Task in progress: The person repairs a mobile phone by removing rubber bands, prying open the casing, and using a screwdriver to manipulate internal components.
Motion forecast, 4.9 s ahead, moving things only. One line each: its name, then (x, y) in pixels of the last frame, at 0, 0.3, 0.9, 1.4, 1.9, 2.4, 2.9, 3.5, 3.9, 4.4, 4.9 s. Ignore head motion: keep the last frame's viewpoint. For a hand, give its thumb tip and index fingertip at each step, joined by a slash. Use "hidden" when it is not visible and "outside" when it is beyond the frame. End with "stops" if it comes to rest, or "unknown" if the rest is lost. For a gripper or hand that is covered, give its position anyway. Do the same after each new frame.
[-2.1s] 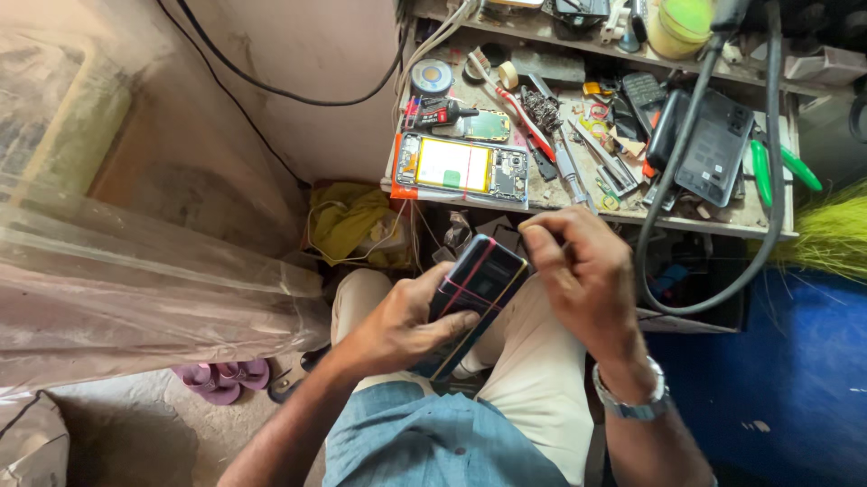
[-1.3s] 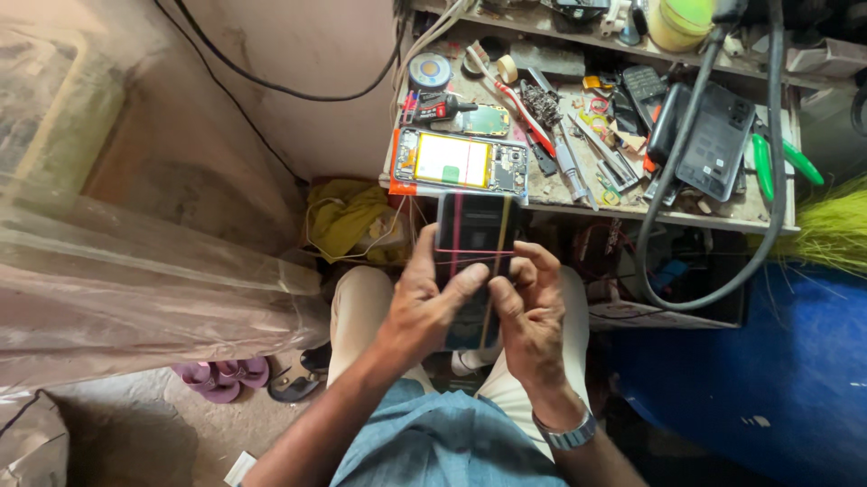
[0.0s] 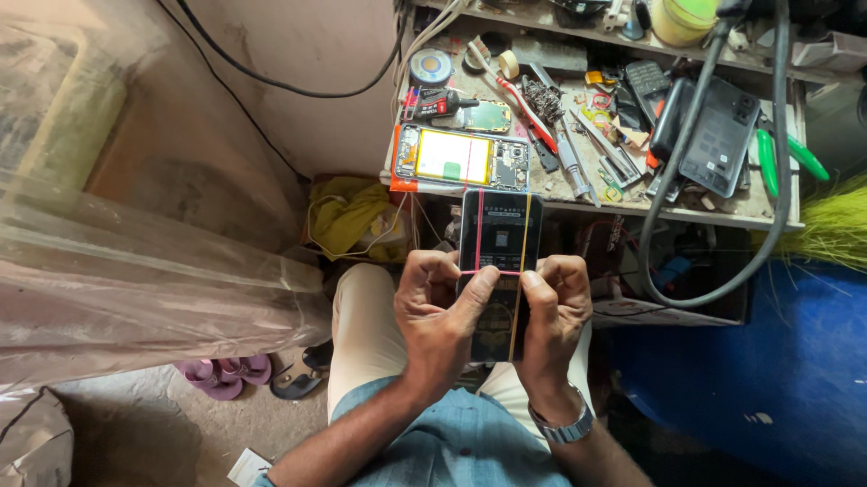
phone wrapped in pink and yellow rubber bands: (497, 275) (486, 275) (486, 279) (472, 285) (456, 279) (438, 284) (370, 309) (366, 307) (369, 304) (375, 305) (382, 302)
opened phone with yellow-edged battery banded to orange packet: (462, 161) (462, 161) (462, 161) (462, 161) (462, 161) (462, 161) (462, 161) (458, 141) (503, 105) (642, 70) (616, 111)
left hand: (487, 275)/(458, 276) (480, 274)/(440, 248) (501, 308)/(450, 227) (472, 282)/(446, 230) (435, 287)/(436, 253) (396, 289)/(371, 232) (364, 297)/(371, 256) (364, 296)/(371, 267) (368, 295)/(373, 262) (376, 298)/(378, 261) (387, 299)/(388, 261)
right hand: (531, 277)/(541, 281) (525, 275)/(532, 256) (519, 262)/(493, 237) (506, 270)/(484, 247) (520, 263)/(489, 257) (478, 297)/(468, 260) (478, 216)/(485, 136) (505, 175)/(486, 126) (552, 133)/(542, 95) (660, 115)/(673, 78) (619, 163)/(635, 111)

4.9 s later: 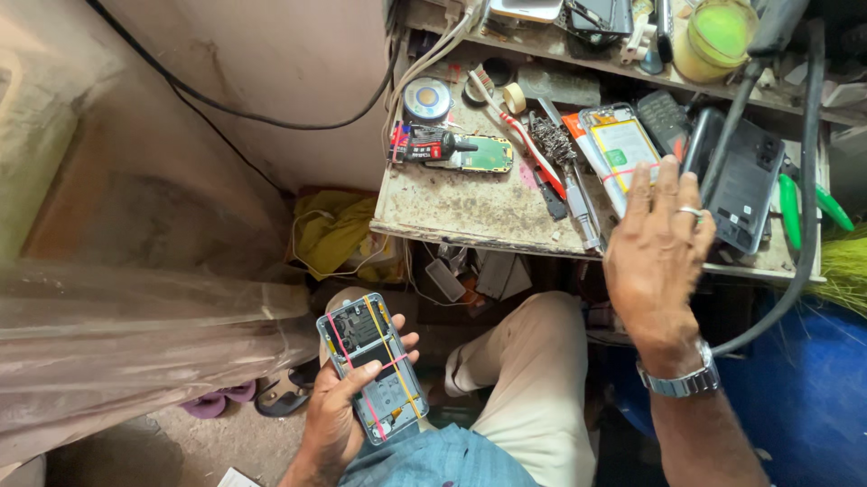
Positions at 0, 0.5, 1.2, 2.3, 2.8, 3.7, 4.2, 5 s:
phone wrapped in pink and yellow rubber bands: (373, 367) (371, 365) (365, 365) (365, 371) (378, 373) (411, 331) (427, 319) (390, 334)
black glue bottle in red packaging: (427, 145) (427, 145) (613, 91) (620, 101) stops
silver precision screwdriver: (578, 208) (578, 208) (578, 208) (578, 208) (578, 208) (650, 212) (578, 209) (550, 202)
small green and white circuit board: (475, 154) (475, 154) (475, 154) (466, 130) (466, 139) stops
left hand: (377, 366)/(379, 318) (375, 368)/(378, 314) (368, 363)/(362, 313) (371, 374)/(371, 321) (382, 379)/(384, 324) (411, 317)/(429, 277) (421, 294)/(440, 269) (383, 308)/(401, 284)
right hand: (628, 219)/(648, 167) (464, 184)/(452, 140) (605, 116)/(631, 86) (497, 167)/(508, 145) (643, 248)/(691, 214) (646, 218)/(668, 204) (569, 208)/(566, 198) (540, 243)/(521, 206)

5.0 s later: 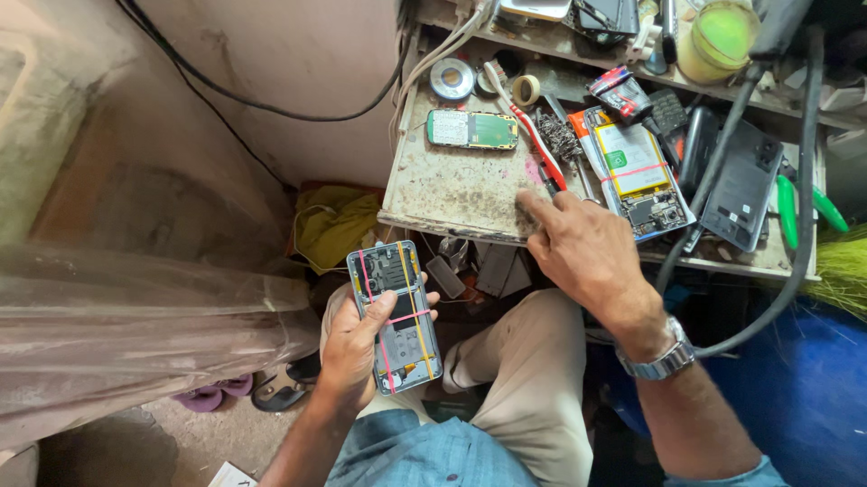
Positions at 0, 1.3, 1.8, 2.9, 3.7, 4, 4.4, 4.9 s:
phone wrapped in pink and yellow rubber bands: (394, 318) (406, 337) (421, 326) (429, 336) (430, 346) (430, 347) (425, 337) (423, 326)
silver precision screwdriver: (551, 193) (553, 189) (508, 262) (499, 322) (502, 322) (461, 320) (442, 318) (443, 320)
left hand: (389, 291)/(405, 270) (399, 312)/(405, 293) (424, 307)/(423, 263) (429, 310)/(439, 302) (431, 324)/(406, 264) (431, 324)/(373, 263) (427, 326)/(374, 268) (424, 328)/(402, 282)
right hand: (542, 231)/(524, 195) (528, 192)/(537, 174) (512, 266)/(509, 253) (481, 329)/(485, 310) (483, 325)/(487, 307) (445, 325)/(450, 306) (438, 333)/(441, 314) (440, 315)/(449, 304)

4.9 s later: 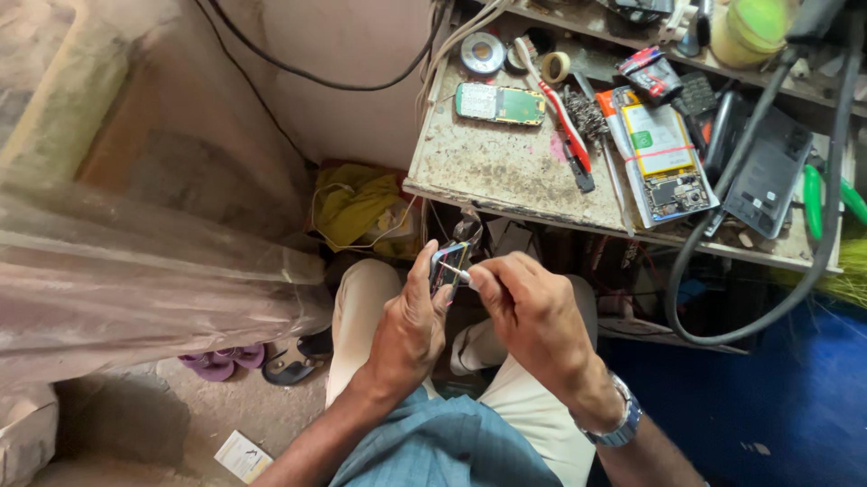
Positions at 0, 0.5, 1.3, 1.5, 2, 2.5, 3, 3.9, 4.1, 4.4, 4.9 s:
phone wrapped in pink and yellow rubber bands: (446, 287) (447, 281) (448, 277) (448, 277) (431, 298) (416, 304) (445, 300) (447, 307) (447, 307) (450, 305) (444, 286)
silver precision screwdriver: (469, 279) (489, 285) (484, 283) (483, 282) (509, 239) (561, 160) (517, 268) (524, 292) (517, 282) (513, 281) (489, 275)
left hand: (446, 290)/(429, 242) (449, 288)/(418, 232) (446, 291)/(419, 232) (445, 292)/(419, 233) (436, 281)/(392, 216) (417, 278)/(425, 255) (451, 276)/(461, 256) (456, 288)/(463, 272) (455, 294)/(467, 276) (455, 296)/(470, 276) (445, 304)/(465, 275)
right hand: (467, 273)/(477, 262) (471, 296)/(482, 258) (474, 288)/(487, 260) (473, 289)/(484, 261) (499, 254)/(514, 237) (544, 158)/(562, 149) (507, 271)/(506, 257) (502, 293)/(513, 276) (496, 280)/(507, 264) (488, 278)/(501, 262) (483, 277)/(494, 265)

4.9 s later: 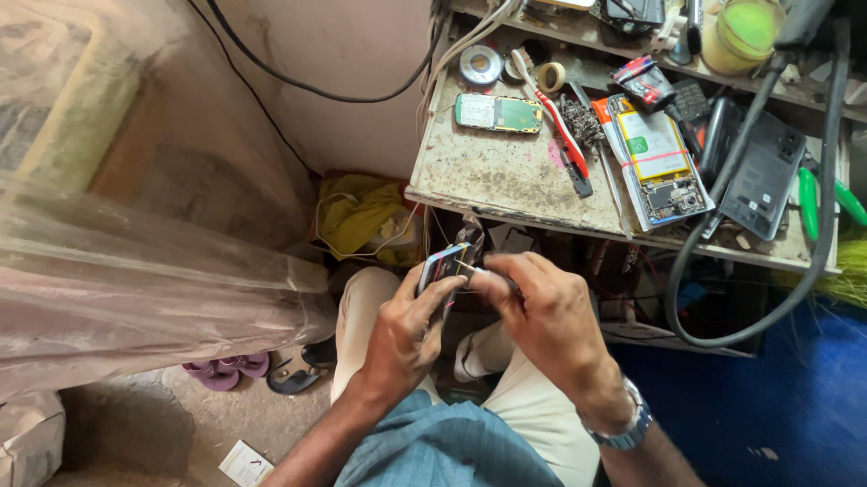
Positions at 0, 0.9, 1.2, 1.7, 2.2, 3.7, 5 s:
phone wrapped in pink and yellow rubber bands: (442, 288) (440, 282) (439, 281) (429, 283) (428, 290) (448, 313) (438, 323)
silver precision screwdriver: (485, 276) (483, 274) (489, 279) (475, 275) (471, 286) (496, 296) (518, 284)
left hand: (443, 307)/(462, 277) (437, 308)/(461, 273) (437, 303)/(460, 272) (428, 304)/(451, 274) (431, 314)/(451, 286) (454, 290)/(461, 283) (449, 306)/(456, 288)
right hand: (479, 278)/(490, 267) (478, 278)/(488, 252) (478, 277)/(488, 247) (468, 278)/(481, 259) (471, 287)/(485, 279) (501, 289)/(496, 289) (494, 280)/(508, 265)

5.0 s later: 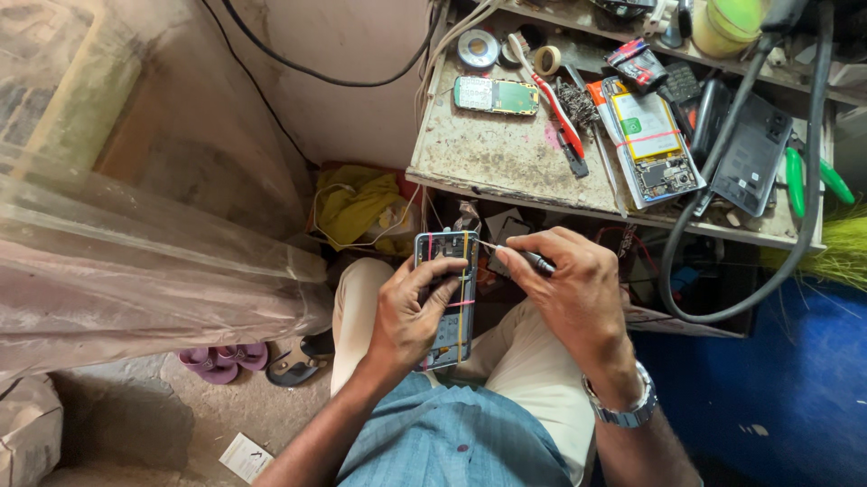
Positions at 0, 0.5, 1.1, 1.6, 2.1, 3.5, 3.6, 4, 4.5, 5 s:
phone wrapped in pink and yellow rubber bands: (444, 299) (446, 294) (444, 278) (444, 274) (446, 273) (421, 301) (421, 300) (436, 289) (452, 301) (446, 306)
silver precision screwdriver: (524, 257) (515, 257) (509, 260) (498, 250) (497, 249) (545, 135) (542, 133) (528, 192) (505, 283) (507, 294)
left hand: (455, 282)/(462, 264) (454, 285)/(465, 262) (448, 290)/(463, 260) (450, 286)/(464, 258) (453, 284)/(466, 258) (429, 277)/(434, 263) (428, 278)/(434, 262) (438, 265)/(446, 252) (452, 273)/(463, 270) (453, 285)/(459, 271)
right hand: (501, 253)/(514, 239) (494, 255)/(503, 243) (490, 262)/(506, 236) (493, 252)/(502, 237) (494, 256)/(503, 236) (528, 134)/(539, 125) (525, 131)/(537, 124) (527, 202)/(533, 192) (496, 291)/(496, 275) (491, 301)/(493, 283)

